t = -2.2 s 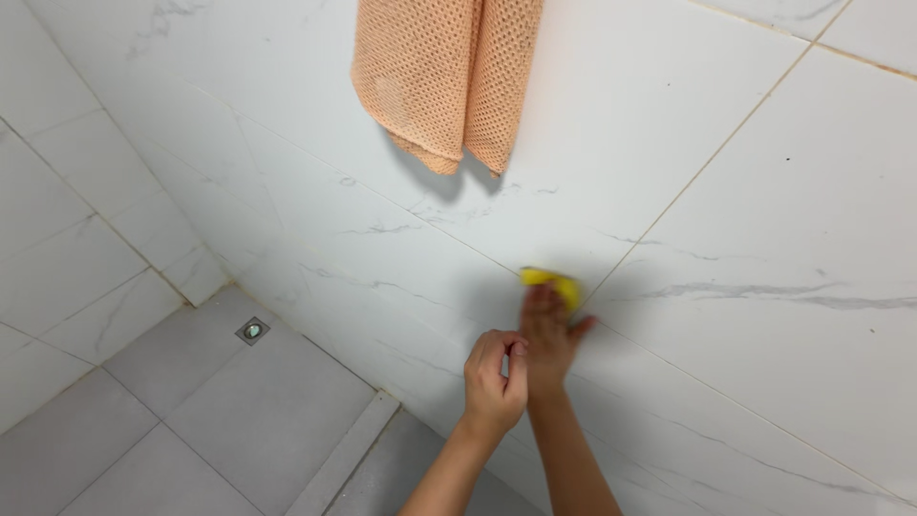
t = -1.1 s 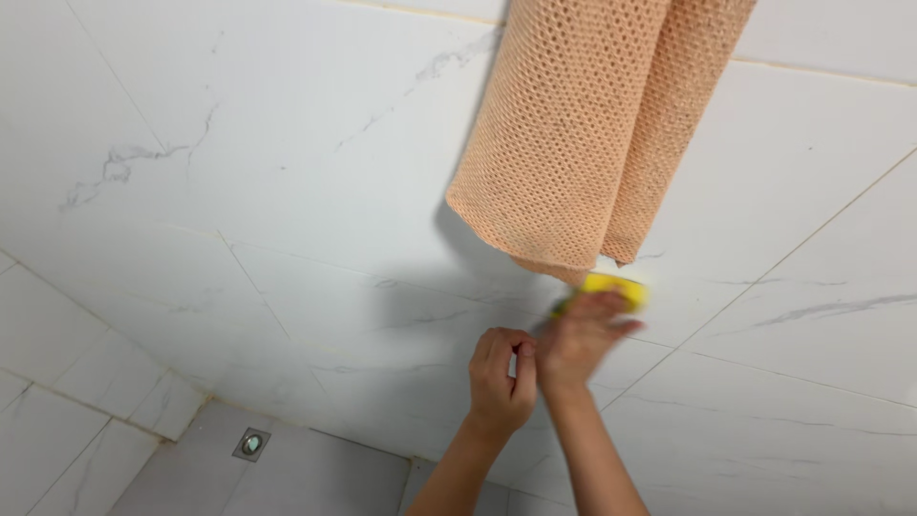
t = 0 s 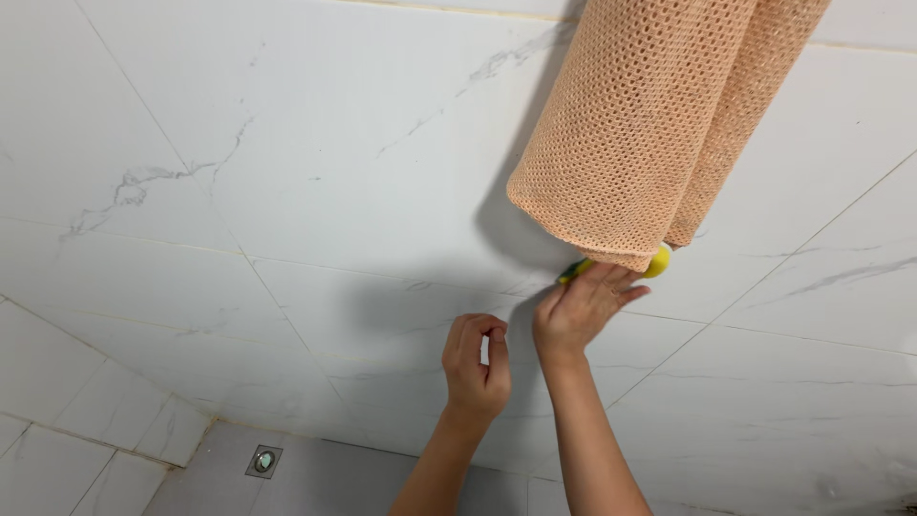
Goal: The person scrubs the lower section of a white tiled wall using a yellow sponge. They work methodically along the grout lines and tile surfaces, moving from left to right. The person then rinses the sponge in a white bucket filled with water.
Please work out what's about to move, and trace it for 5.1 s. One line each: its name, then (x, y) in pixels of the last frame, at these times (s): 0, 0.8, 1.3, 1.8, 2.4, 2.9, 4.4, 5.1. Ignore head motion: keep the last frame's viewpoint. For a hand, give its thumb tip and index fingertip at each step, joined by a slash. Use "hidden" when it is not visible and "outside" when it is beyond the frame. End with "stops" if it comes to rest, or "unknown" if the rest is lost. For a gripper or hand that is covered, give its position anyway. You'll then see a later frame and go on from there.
yellow sponge: (630, 265) (621, 271) (663, 317) (538, 310) (772, 258) (690, 332) (630, 332) (604, 296)
left hand: (494, 331)/(500, 331) (578, 315)/(601, 279) (638, 357)/(646, 319) (544, 348)/(529, 314) (721, 306)/(746, 267) (672, 369)/(673, 338) (618, 369)/(613, 336) (592, 335)/(586, 300)
right hand: (568, 284)/(612, 256) (592, 295)/(603, 289) (642, 348)/(659, 317) (553, 350)/(542, 317) (737, 288)/(777, 259) (668, 360)/(683, 332) (623, 362)/(626, 336) (597, 329)/(599, 299)

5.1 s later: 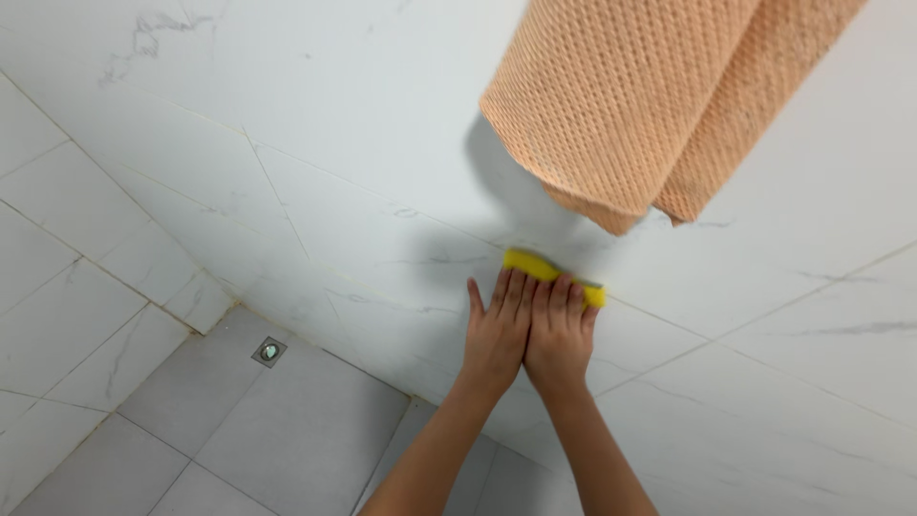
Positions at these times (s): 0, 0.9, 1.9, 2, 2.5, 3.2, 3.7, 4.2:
yellow sponge: (553, 278) (513, 343) (563, 348) (579, 329) (528, 345) (527, 288) (602, 381) (641, 331)
left hand: (527, 316)/(529, 275) (499, 373)/(501, 337) (545, 371)/(546, 341) (551, 357)/(554, 328) (515, 368)/(513, 343) (517, 324)/(518, 295) (597, 403)/(595, 375) (614, 357)/(630, 327)
right hand: (536, 311)/(547, 281) (502, 372)/(512, 341) (552, 368)/(561, 346) (562, 356)/(574, 331) (519, 370)/(525, 347) (525, 322)/(531, 295) (586, 367)/(607, 344) (613, 356)/(642, 334)

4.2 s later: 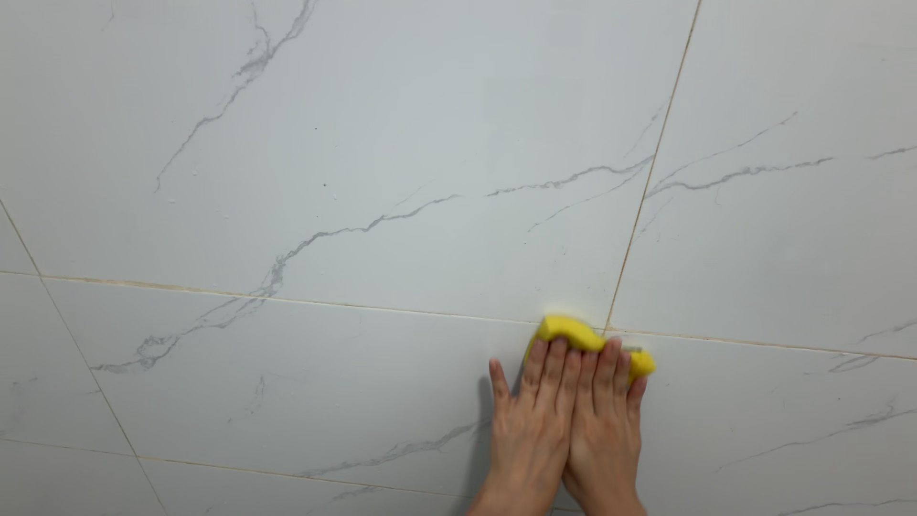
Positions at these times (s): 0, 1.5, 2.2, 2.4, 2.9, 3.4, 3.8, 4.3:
yellow sponge: (593, 345) (396, 263) (411, 408) (432, 300) (453, 434) (496, 384) (505, 423) (539, 389)
left hand: (571, 400)/(576, 343) (383, 321)/(364, 268) (406, 447)/(391, 407) (407, 362)/(402, 313) (447, 474)/(436, 433) (481, 428)/(472, 387) (494, 462)/(485, 418) (517, 434)/(514, 392)
right hand: (569, 399)/(595, 348) (391, 313)/(390, 262) (421, 448)/(412, 406) (428, 349)/(433, 301) (450, 472)/(448, 431) (486, 424)/(492, 383) (499, 458)/(504, 417) (523, 423)/(535, 390)

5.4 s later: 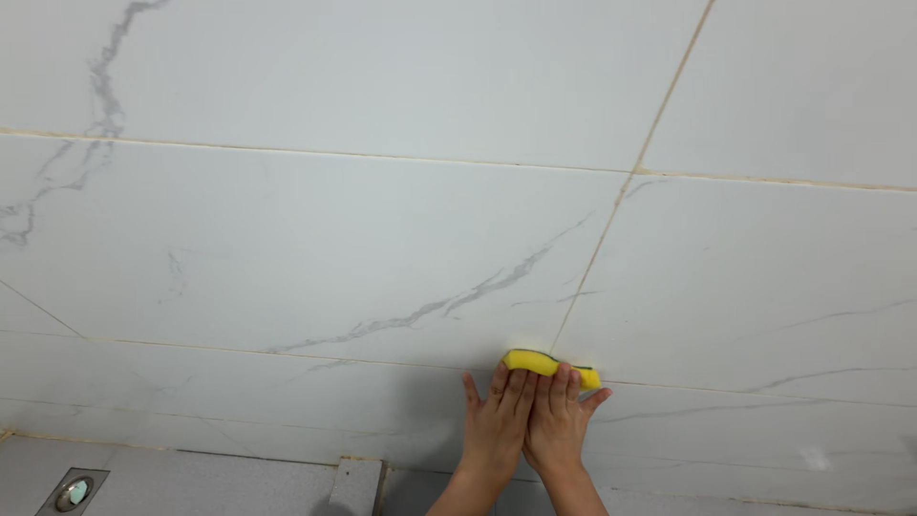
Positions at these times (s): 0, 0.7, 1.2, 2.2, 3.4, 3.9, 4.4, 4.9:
yellow sponge: (552, 368) (600, 368) (691, 268) (699, 371) (840, 296) outside (862, 293) (575, 332)
left hand: (527, 410)/(533, 368) (570, 408)/(580, 368) (633, 328)/(661, 277) (650, 427)/(680, 370) (742, 367)/(801, 303) (815, 374)/(896, 307) (764, 370)/(817, 298) (556, 388)/(551, 340)
right hand: (533, 398)/(551, 368) (571, 394)/(594, 360) (641, 311)/(690, 277) (637, 393)/(699, 366) (752, 340)/(835, 295) (833, 334)/outside (779, 330)/(880, 290) (563, 370)/(581, 333)

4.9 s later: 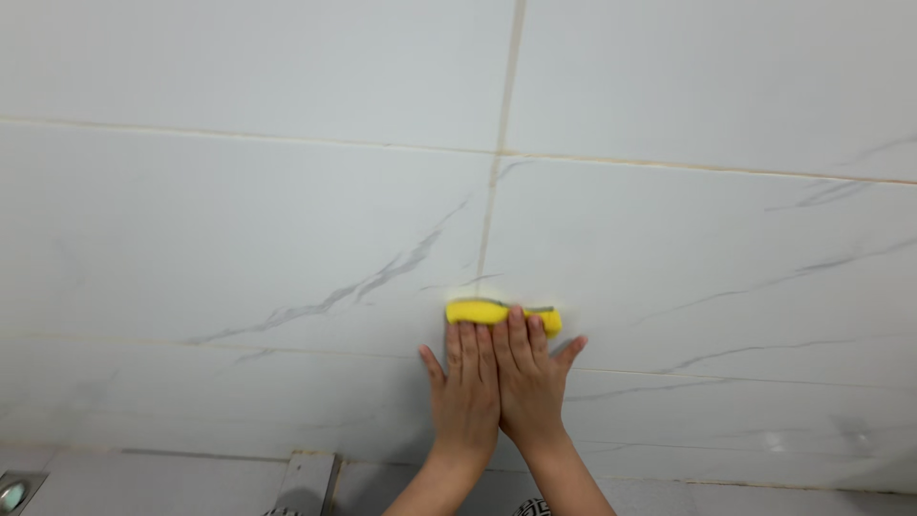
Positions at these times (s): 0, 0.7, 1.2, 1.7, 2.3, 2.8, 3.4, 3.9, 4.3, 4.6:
yellow sponge: (502, 317) (407, 339) (284, 324) (464, 343) (450, 336) (492, 355) (517, 357) (430, 336) (306, 325) (421, 331)
left hand: (486, 373)/(477, 325) (400, 379)/(386, 343) (289, 364)/(266, 328) (445, 380)/(439, 344) (431, 379)/(423, 343) (474, 394)/(470, 354) (495, 398)/(497, 361) (411, 367)/(406, 333) (309, 360)/(291, 326) (406, 370)/(395, 333)
right hand: (490, 354)/(503, 317) (407, 370)/(403, 335) (295, 359)/(283, 328) (438, 363)/(457, 344) (430, 365)/(441, 340) (476, 378)/(489, 350) (491, 385)/(517, 360) (411, 363)/(425, 334) (317, 356)/(310, 326) (423, 363)/(425, 328)

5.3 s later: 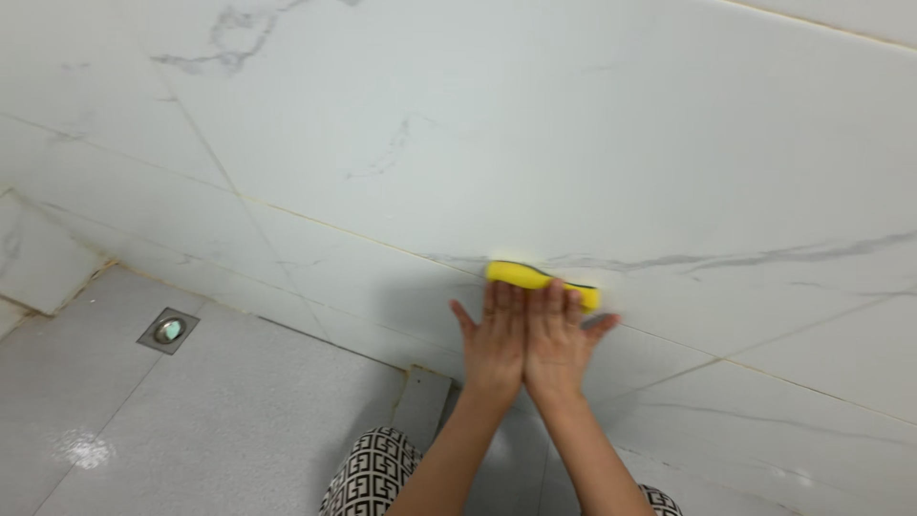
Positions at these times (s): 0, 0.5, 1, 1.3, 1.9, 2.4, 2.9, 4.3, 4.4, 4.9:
yellow sponge: (542, 284) (501, 291) (431, 267) (558, 325) (551, 376) (547, 367) (597, 336) (537, 374) (554, 351) (520, 387)
left hand: (522, 325)/(516, 287) (493, 329)/(477, 292) (435, 306)/(416, 269) (539, 358)/(537, 322) (537, 409)/(537, 370) (529, 391)/(527, 373) (581, 337)/(571, 342) (529, 364)/(518, 374) (540, 346)/(534, 354) (512, 383)/(505, 387)
right hand: (537, 317)/(543, 282) (502, 330)/(503, 293) (438, 303)/(430, 268) (551, 347)/(561, 317) (545, 405)/(550, 376) (559, 370)/(558, 371) (611, 349)/(609, 344) (546, 382)/(543, 379) (565, 363)/(564, 359) (527, 393)/(527, 390)

